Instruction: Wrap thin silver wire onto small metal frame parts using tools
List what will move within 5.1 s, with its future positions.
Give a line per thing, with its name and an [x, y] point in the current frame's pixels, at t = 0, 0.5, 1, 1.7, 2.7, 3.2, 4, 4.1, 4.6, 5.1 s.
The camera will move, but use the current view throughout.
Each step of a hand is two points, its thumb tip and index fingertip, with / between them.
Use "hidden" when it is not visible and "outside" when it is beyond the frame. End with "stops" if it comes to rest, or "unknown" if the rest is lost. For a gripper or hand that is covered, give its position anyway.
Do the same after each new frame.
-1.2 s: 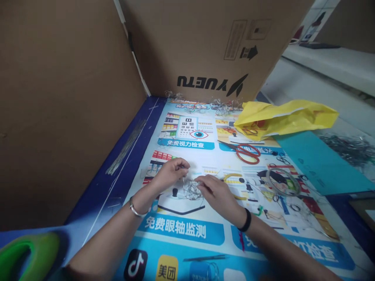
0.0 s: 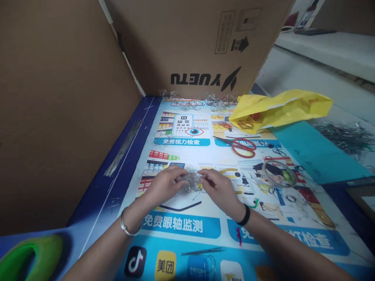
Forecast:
left hand: [186, 182]/[190, 175] [185, 178]/[189, 177] [186, 175]/[187, 174] [187, 176]/[188, 176] [186, 173]/[186, 175] [186, 173]/[187, 175] [190, 180]/[192, 178] [191, 182]/[194, 180] [190, 179]/[191, 175] [186, 171]/[187, 171]
right hand: [203, 179]/[198, 174] [202, 178]/[198, 172] [207, 172]/[205, 171] [205, 177]/[201, 174] [204, 181]/[204, 172] [208, 183]/[199, 178] [206, 180]/[197, 170] [205, 182]/[195, 171] [204, 182]/[198, 169] [208, 176]/[201, 170]

